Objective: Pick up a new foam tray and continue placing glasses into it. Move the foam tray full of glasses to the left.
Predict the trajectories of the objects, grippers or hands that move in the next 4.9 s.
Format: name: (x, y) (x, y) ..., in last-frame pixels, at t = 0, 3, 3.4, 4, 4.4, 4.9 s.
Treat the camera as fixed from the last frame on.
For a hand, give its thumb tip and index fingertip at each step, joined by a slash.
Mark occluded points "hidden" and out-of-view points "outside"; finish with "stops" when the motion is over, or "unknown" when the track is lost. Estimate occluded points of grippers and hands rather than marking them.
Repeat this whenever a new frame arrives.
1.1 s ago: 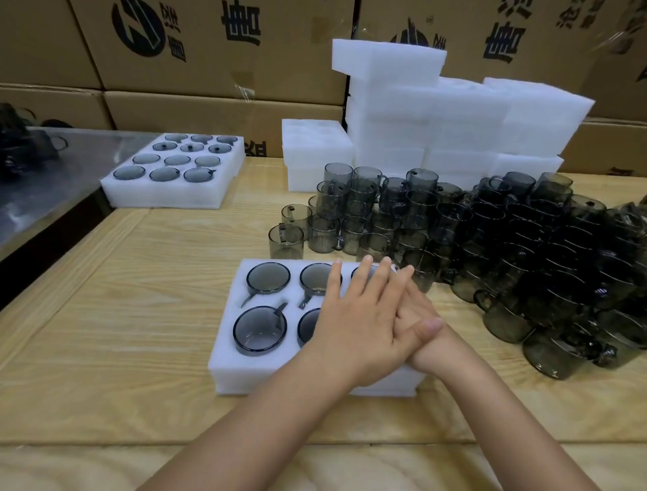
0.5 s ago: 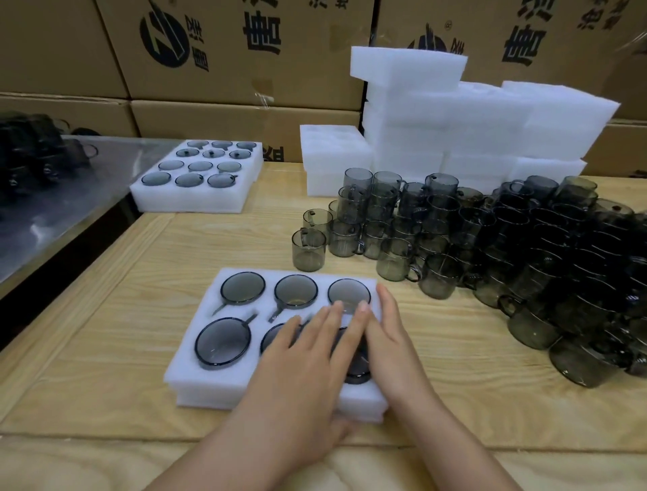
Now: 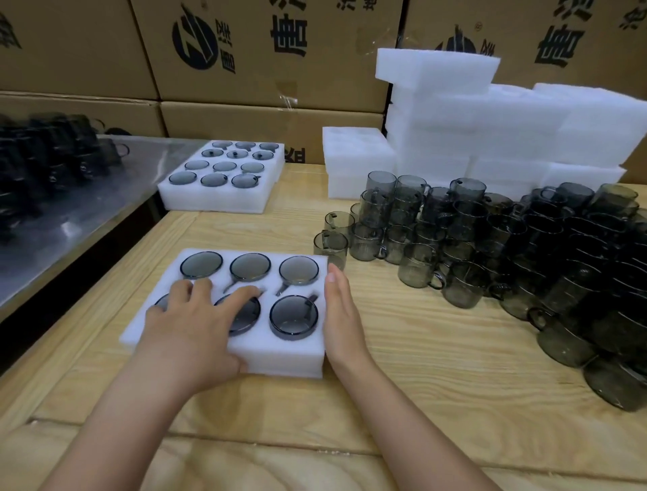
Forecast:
white foam tray filled with six glasses: (235, 309) (238, 139) stops
white six-hole foam tray: (358, 149) hidden (312, 230) (408, 337) (396, 340) (391, 334)

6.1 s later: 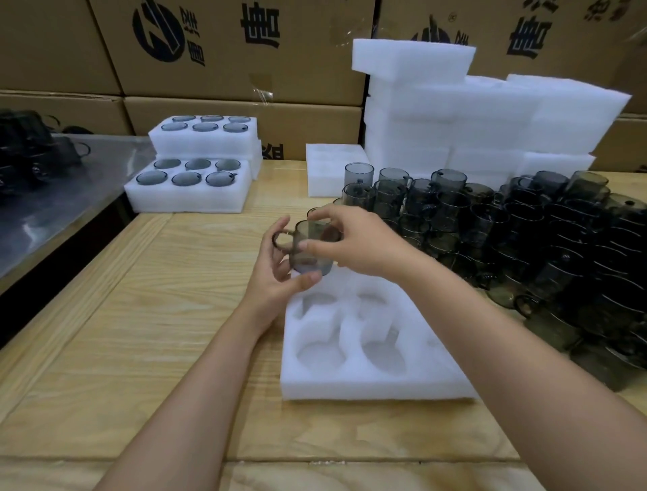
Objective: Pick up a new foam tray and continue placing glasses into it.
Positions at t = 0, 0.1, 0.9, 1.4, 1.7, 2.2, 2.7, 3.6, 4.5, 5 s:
smoky glass mug: (313, 247) (325, 236) (322, 281) (323, 288) (314, 287) stops
smoky glass mug: (358, 197) (358, 197) (358, 197) (358, 197) (358, 197) (358, 197) (358, 203) (362, 275) (358, 289) (358, 289)
smoky glass mug: (456, 266) (456, 266) (456, 266) (456, 266) (456, 266) hidden hidden hidden hidden (458, 281)
left hand: (320, 280)/(294, 221) (311, 283)/(295, 221) (296, 276)/(309, 246) (317, 280)/(323, 247) (325, 293)/(329, 248) (299, 288)/(319, 258) (296, 283)/(311, 255) (298, 275)/(313, 253) (291, 284)/(306, 265) (286, 284)/(306, 268)
right hand: (296, 243)/(304, 215) (317, 228)/(320, 209) (329, 292)/(293, 265) (315, 303)/(295, 276) (315, 286)/(302, 251) (382, 207)/(379, 189) (350, 211)/(359, 206) (340, 267)/(361, 252) (402, 228)/(391, 221) (438, 290)/(462, 297)

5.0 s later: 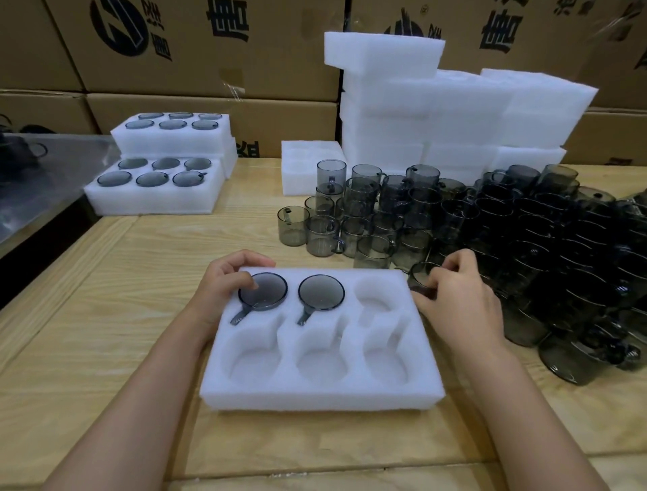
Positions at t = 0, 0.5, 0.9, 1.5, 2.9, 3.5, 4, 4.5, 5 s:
smoky glass mug: (426, 279) (414, 248) (379, 287) (376, 290) (382, 282) stops
smoky glass mug: (373, 253) (373, 253) (373, 253) hidden (353, 225) (284, 293) (283, 318) (266, 326) (267, 339)
left hand: (252, 287)/(272, 270) (251, 287)/(271, 267) (252, 287)/(272, 268) (253, 287)/(274, 267) (270, 280)/(271, 267) (272, 283)/(278, 263) (283, 274)/(280, 262) (278, 271)/(280, 263) (275, 242)/(306, 238)
right hand: (409, 288)/(433, 295) (407, 263)/(422, 225) (378, 298)/(361, 254) (342, 230)/(337, 210) (363, 217)/(365, 224) (258, 284)/(286, 285) (256, 334)/(278, 254) (226, 329)/(285, 299) (252, 325)/(282, 269)

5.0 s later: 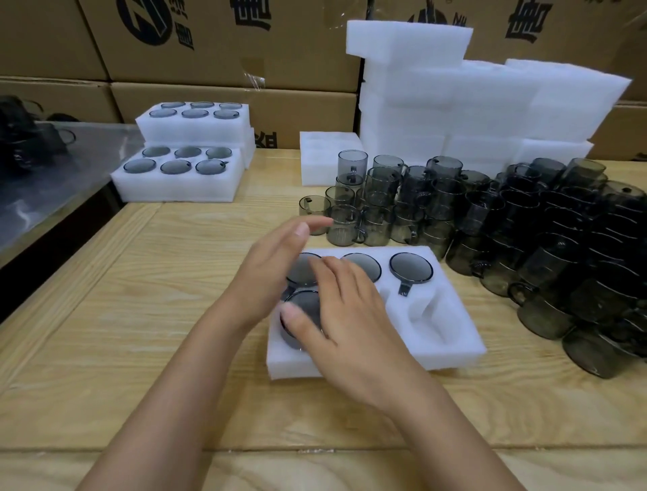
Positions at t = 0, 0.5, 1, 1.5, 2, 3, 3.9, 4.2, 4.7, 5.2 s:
smoky glass mug: (343, 227) (343, 227) (343, 227) (347, 206) (381, 241) (372, 307) stops
smoky glass mug: (600, 299) (600, 299) (600, 299) (600, 299) (600, 299) (600, 299) (600, 299) (600, 299) (615, 296) (633, 295)
left hand: (306, 226)/(334, 224) (323, 251)/(326, 241) (330, 224)/(338, 208) (351, 207)/(347, 205) (415, 269)/(391, 242) (393, 267)/(390, 218) (329, 235)/(331, 227) (292, 259)/(296, 240) stops
right hand: (286, 304)/(310, 254) (276, 300)/(319, 245) (454, 243)/(420, 234) (444, 247)/(421, 251) (411, 217)/(388, 215) (378, 249)/(368, 256) (365, 262)/(377, 245) (469, 231)/(479, 217) (578, 289)/(599, 293) (609, 273)/(611, 284)

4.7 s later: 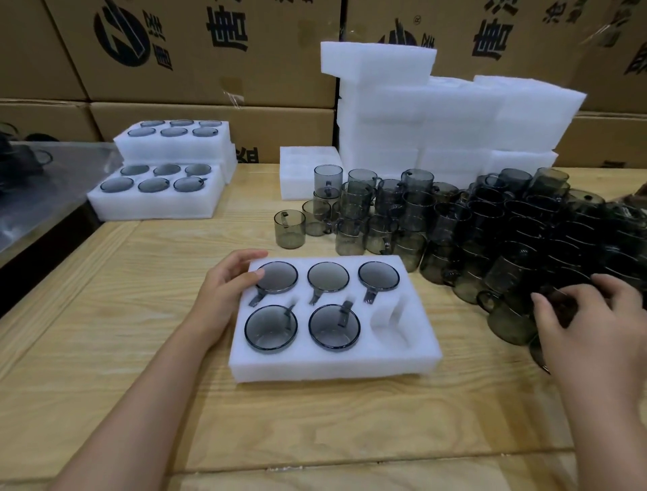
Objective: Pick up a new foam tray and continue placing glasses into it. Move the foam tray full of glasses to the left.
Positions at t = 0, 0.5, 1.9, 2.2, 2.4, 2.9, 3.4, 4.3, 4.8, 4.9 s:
white six-hole foam tray: (333, 318) (333, 318) (333, 318) (333, 318) (333, 318) (331, 317) (293, 269) (133, 157) (140, 164) (141, 163)
smoky glass mug: (276, 276) (276, 276) (276, 276) (276, 276) (276, 276) (276, 276) (251, 211) (106, 139) (115, 142) (115, 142)
smoky glass mug: (328, 276) (328, 276) (328, 276) (328, 276) (328, 276) (328, 276) (303, 225) (146, 138) (151, 143) (152, 142)
smoky glass mug: (378, 275) (378, 275) (378, 275) (378, 275) (378, 275) (378, 275) (360, 243) (182, 140) (187, 146) (187, 144)
smoky glass mug: (271, 328) (271, 328) (271, 328) (271, 328) (271, 328) (271, 328) (229, 263) (84, 148) (94, 155) (97, 156)
smoky glass mug: (335, 327) (335, 327) (335, 327) (335, 327) (335, 327) (335, 327) (296, 279) (132, 148) (140, 158) (142, 156)
smoky glass mug: (571, 302) (585, 301) (401, 320) (398, 327) (399, 331) (394, 324) (366, 299) (171, 152) (177, 162) (177, 161)
left hand: (260, 274)/(269, 256) (261, 273)/(268, 255) (422, 310)/(388, 303) (384, 269)/(376, 242) (385, 278)/(375, 247) (240, 260)/(250, 293) (131, 231)/(198, 250) (127, 136)/(119, 152) (108, 147)/(96, 192) (117, 147)/(86, 168)
right hand: (539, 296)/(559, 299) (563, 281)/(568, 290) (423, 305)/(397, 284) (395, 273)/(395, 252) (394, 286)/(401, 258) (397, 291)/(381, 281) (377, 274)/(385, 247) (227, 329)/(226, 334) stops

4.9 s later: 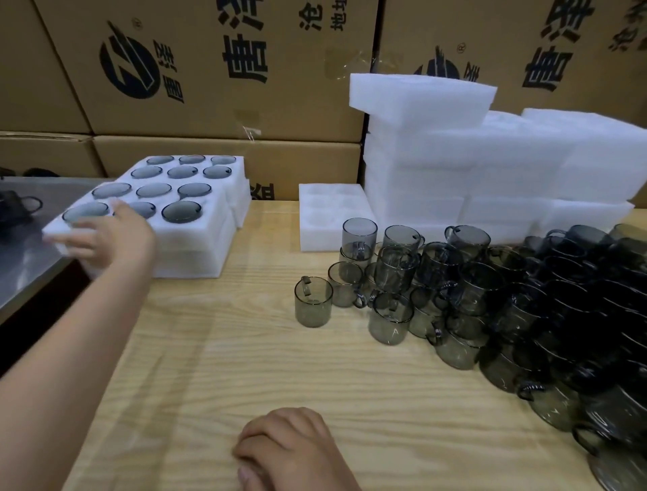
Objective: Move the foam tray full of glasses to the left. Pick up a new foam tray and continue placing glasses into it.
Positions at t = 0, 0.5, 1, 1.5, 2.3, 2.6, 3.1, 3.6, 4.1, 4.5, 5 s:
white six-hole foam tray: (334, 215) (329, 216) (298, 154) (328, 421) (384, 443) (376, 444) (384, 450) stops
smoky glass mug: (313, 302) (313, 302) (313, 302) (313, 302) (313, 302) (313, 302) (310, 311) (303, 336) (315, 356) (314, 370) (314, 379)
left hand: (109, 203)/(73, 226) (307, 243)/(313, 222) (325, 200)/(311, 195) outside/(440, 453) (298, 387)/(304, 354) (292, 375)/(294, 345) (281, 351)/(284, 340) (280, 356)/(285, 315) (287, 352)/(303, 328) (290, 368)/(307, 343) (296, 387)/(303, 345)
right hand: (229, 485)/(227, 479) (236, 464)/(226, 461) (268, 435)/(245, 419) (435, 403)/(426, 358) (474, 404)/(460, 356) (346, 330)/(339, 311) (327, 304)/(317, 309) (299, 318)/(315, 330) (303, 368)/(309, 321) (314, 381)/(302, 329) (305, 381)/(299, 351)

